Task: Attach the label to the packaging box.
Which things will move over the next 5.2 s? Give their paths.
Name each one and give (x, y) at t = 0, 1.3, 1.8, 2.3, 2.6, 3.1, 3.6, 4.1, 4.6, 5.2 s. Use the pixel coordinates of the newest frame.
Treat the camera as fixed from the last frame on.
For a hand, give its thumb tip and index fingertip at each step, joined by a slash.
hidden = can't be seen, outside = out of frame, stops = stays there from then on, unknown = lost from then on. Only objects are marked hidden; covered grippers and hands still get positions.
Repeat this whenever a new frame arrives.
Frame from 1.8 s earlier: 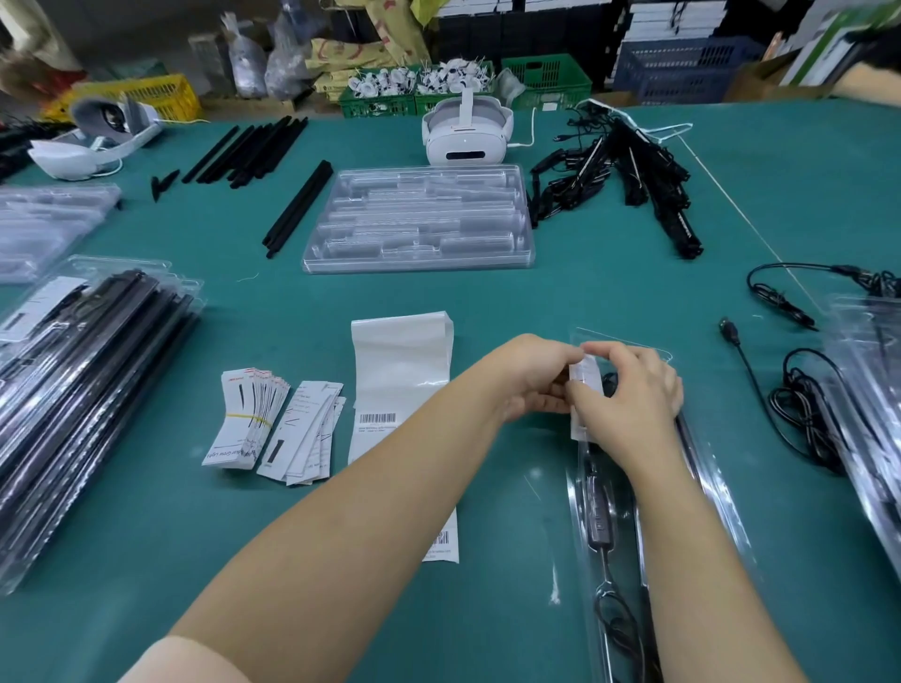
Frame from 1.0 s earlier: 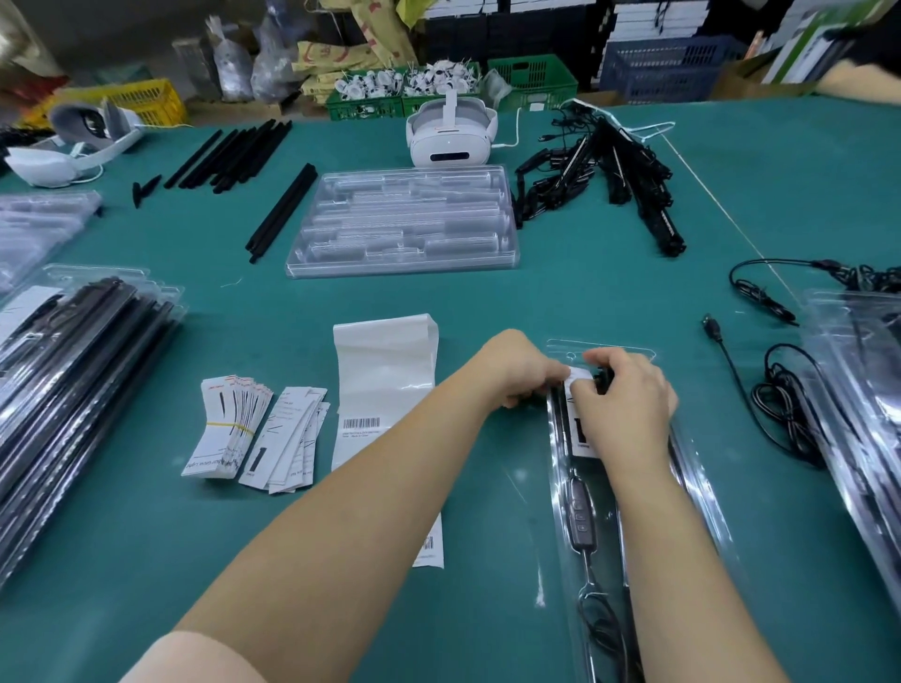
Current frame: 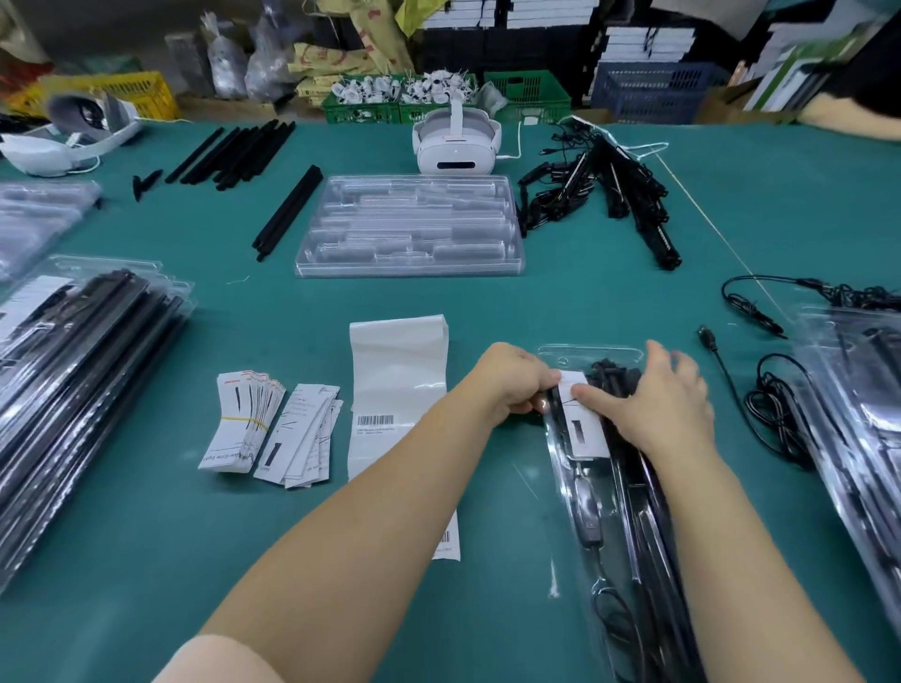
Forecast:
clear blister pack of black light rods: (633, 518) (615, 467) (611, 464) (611, 471) (615, 468) (604, 441) (579, 429) (576, 464) (558, 455) (523, 457)
white product card: (583, 415) (548, 415) (541, 407) (541, 419) (543, 414) (526, 356) (549, 357) (573, 359) stops
barcode label backing strip: (398, 408) (398, 408) (398, 408) (398, 408) (398, 408) (398, 408) (398, 408) (398, 408) (398, 408) (422, 399)
small barcode sticker: (374, 424) (374, 424) (374, 424) (374, 424) (374, 424) (374, 424) (374, 424) (374, 424) (374, 424) (394, 391)
left hand: (556, 376)/(549, 381) (517, 356)/(523, 365) (510, 345)/(518, 356) (507, 364)/(506, 364) (508, 357)/(506, 357) (494, 315)/(523, 343) (508, 316)/(540, 332) (524, 337)/(525, 371) (347, 370)/(316, 346) (365, 331)/(374, 343)
right hand: (571, 388)/(647, 345) (524, 382)/(583, 285) (521, 375)/(579, 276) (515, 385)/(567, 286) (524, 381)/(575, 275) (576, 383)/(593, 345) (541, 343)/(541, 341) (588, 394)/(612, 393) (591, 396)/(633, 379) (418, 395)/(427, 370)

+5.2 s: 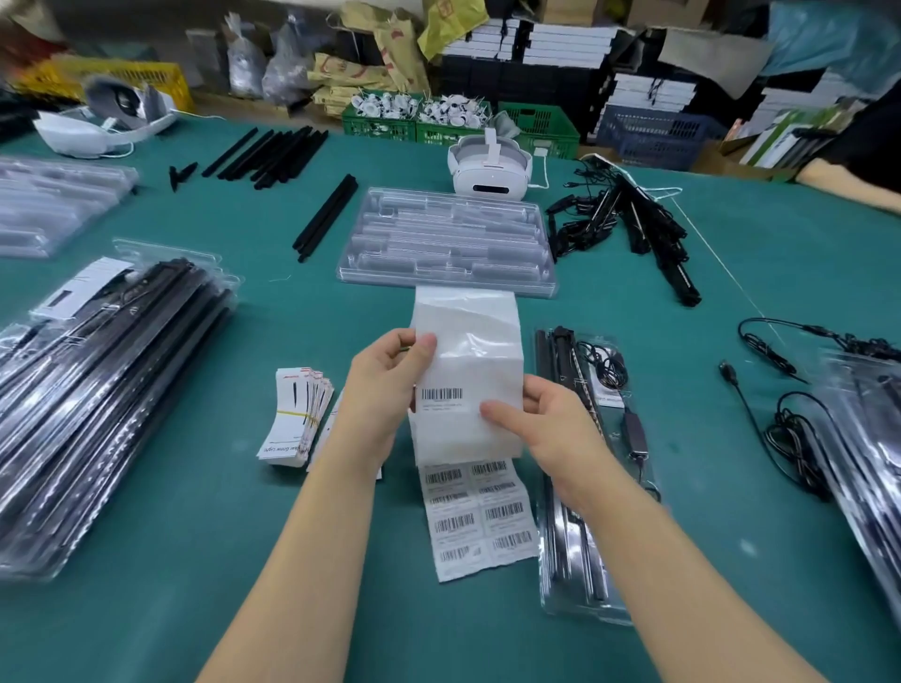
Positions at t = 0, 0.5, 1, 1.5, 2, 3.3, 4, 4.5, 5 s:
clear blister pack of black light rods: (591, 465) (591, 465) (591, 465) (591, 465) (591, 465) (615, 476) (621, 475) stops
small barcode sticker: (442, 399) (463, 356) (463, 370) (485, 364) (558, 348) (662, 508) (667, 535) (655, 539) (659, 536)
left hand: (434, 339)/(441, 351) (451, 369)/(459, 384) (461, 383)/(489, 375) (463, 387)/(488, 382) (421, 345)/(411, 318) (654, 485)/(643, 479) (667, 524)/(656, 507) (656, 526)/(647, 503) (679, 561)/(650, 476)
right hand: (480, 404)/(486, 381) (499, 380)/(509, 332) (469, 372)/(461, 366) (491, 358)/(487, 373) (576, 355)/(557, 353) (636, 585)/(668, 477) (627, 592)/(664, 480) stops

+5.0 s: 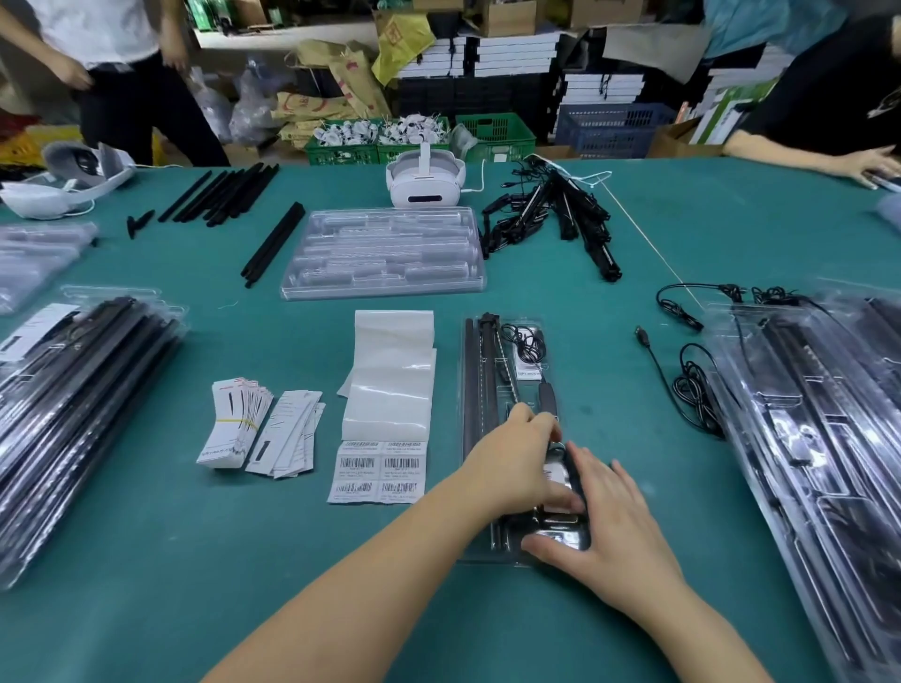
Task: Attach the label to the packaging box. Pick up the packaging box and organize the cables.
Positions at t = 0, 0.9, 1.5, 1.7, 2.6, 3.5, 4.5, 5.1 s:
clear blister pack of black light rods: (515, 431) (514, 432) (507, 425) (498, 421) (84, 416) (178, 445) (188, 437) (174, 450)
white product card: (528, 360) (528, 358) (535, 346) (465, 338) (106, 294) (190, 344) (186, 362) (187, 363)
clear blister pack of black light rods: hidden hidden hidden hidden hidden hidden (750, 429) (815, 449)
rubber-banded bundle of white cards: (235, 423) (235, 423) (235, 423) (235, 423) (235, 423) (299, 405) (292, 418) (292, 418)
loose stack of white cards: (287, 434) (287, 434) (287, 434) (287, 434) (287, 434) (338, 417) (330, 429) (330, 429)
left hand: (581, 506)/(558, 436) (566, 511)/(558, 429) (540, 433)/(508, 402) (560, 413)/(534, 397) (26, 409)/(33, 378) (139, 454)/(114, 400) (245, 455)/(231, 401) (437, 436)/(443, 394)
right hand: (521, 540)/(565, 436) (578, 454)/(586, 433) (563, 403)/(544, 420) (567, 372)/(511, 388) (182, 497)/(191, 429) (261, 455)/(276, 431) (464, 365)/(480, 339) (732, 421)/(763, 371)

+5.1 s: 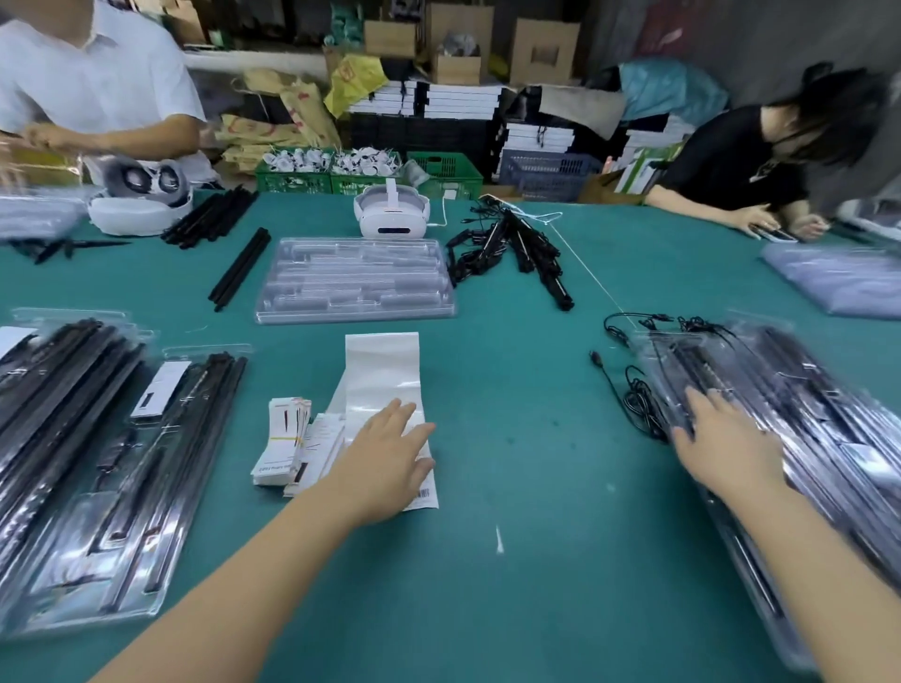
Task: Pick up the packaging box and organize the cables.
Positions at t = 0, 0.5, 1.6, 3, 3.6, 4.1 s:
clear blister pack of black light rods: (739, 444) (706, 374) (554, 490) (524, 465) stops
black coiled USB cable: (626, 328) (623, 319) (456, 348) (454, 363) (460, 360) (460, 368)
left hand: (429, 450)/(431, 412) (444, 442)/(447, 409) (468, 413)/(470, 415) (437, 365)/(445, 367) (448, 338)/(460, 338) (450, 355)/(459, 357)
right hand: (675, 427)/(696, 385) (674, 377)/(675, 315) (460, 468)/(489, 412) (451, 371)/(443, 369) (459, 358)/(455, 378) (460, 369)/(457, 353)

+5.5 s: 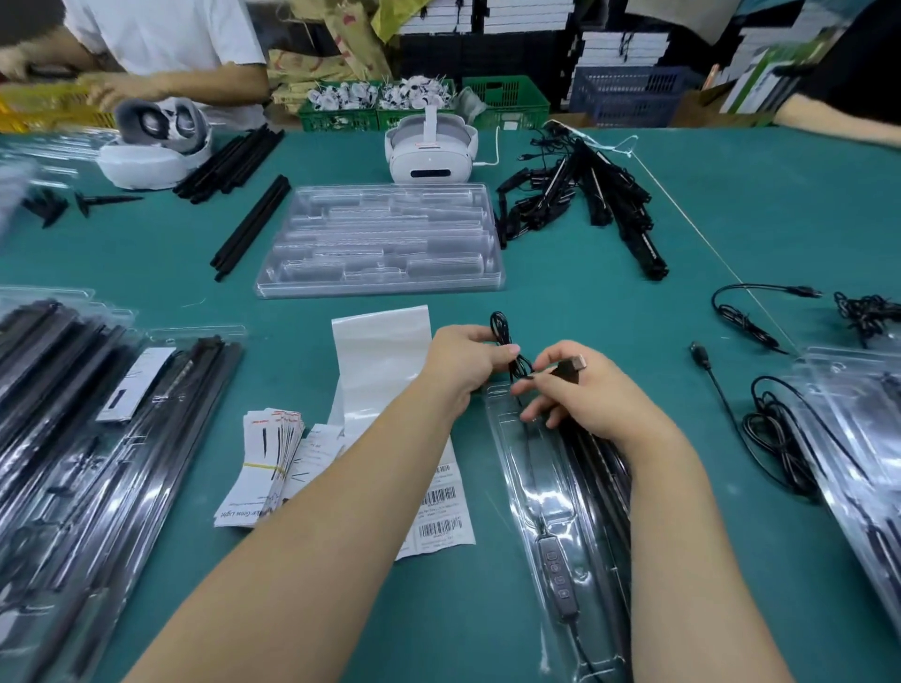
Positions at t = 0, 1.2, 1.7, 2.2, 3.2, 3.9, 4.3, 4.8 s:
clear blister pack of black light rods: (588, 535) (588, 535) (588, 535) (591, 547) (596, 556) (600, 558) stops
black coiled USB cable: (511, 352) (521, 339) (529, 344) (485, 347) (466, 358) (466, 403) (475, 410) (486, 435)
left hand: (518, 354)/(511, 342) (506, 349)/(522, 348) (531, 364)/(531, 354) (498, 351)/(489, 349) (477, 355)/(473, 358) (480, 415)/(474, 406) (475, 420)/(482, 381) (493, 405)/(481, 430)
right hand: (537, 375)/(539, 371) (527, 353)/(520, 343) (533, 360)/(521, 359) (492, 404)/(513, 377) (508, 439)/(497, 404) (507, 439)/(501, 425) (495, 438)/(502, 422) (503, 446)/(495, 427)

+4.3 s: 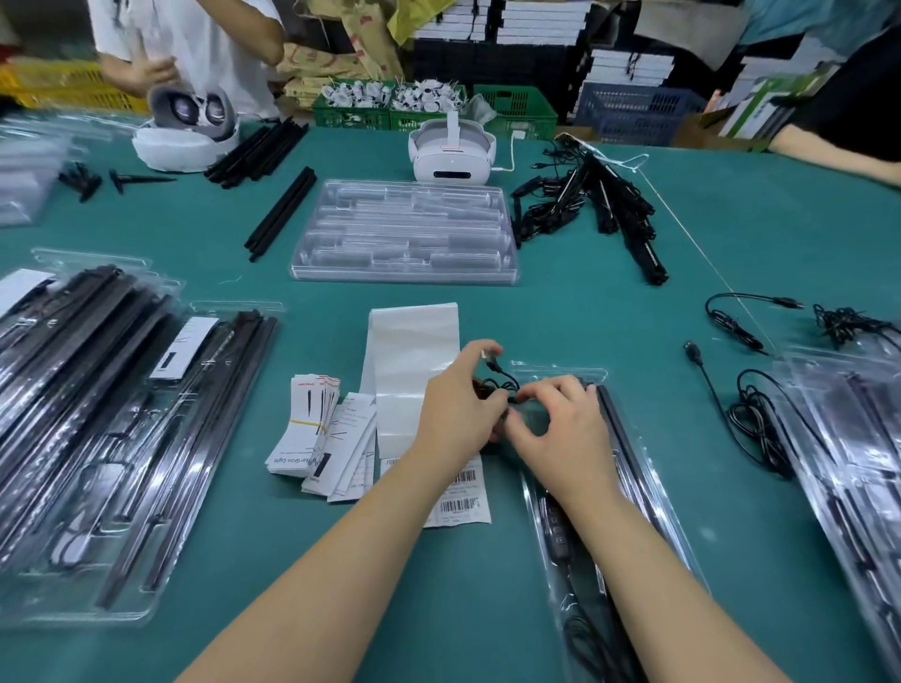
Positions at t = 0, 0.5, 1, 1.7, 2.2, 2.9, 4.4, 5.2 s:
black coiled USB cable: (496, 386) (505, 409) (508, 417) (524, 410) (514, 438) (517, 441) (535, 421) (538, 416)
left hand: (496, 395)/(504, 360) (513, 381)/(501, 403) (507, 407)/(514, 393) (507, 405)/(512, 407) (509, 407)/(521, 415) (509, 425)/(506, 423) (522, 446)/(529, 441) (533, 448)/(506, 420)
right hand: (513, 411)/(519, 398) (518, 420)/(512, 402) (526, 410)/(522, 373) (525, 409)/(525, 375) (540, 406)/(530, 384) (544, 405)/(538, 375) (551, 406)/(535, 381) (520, 401)/(536, 384)

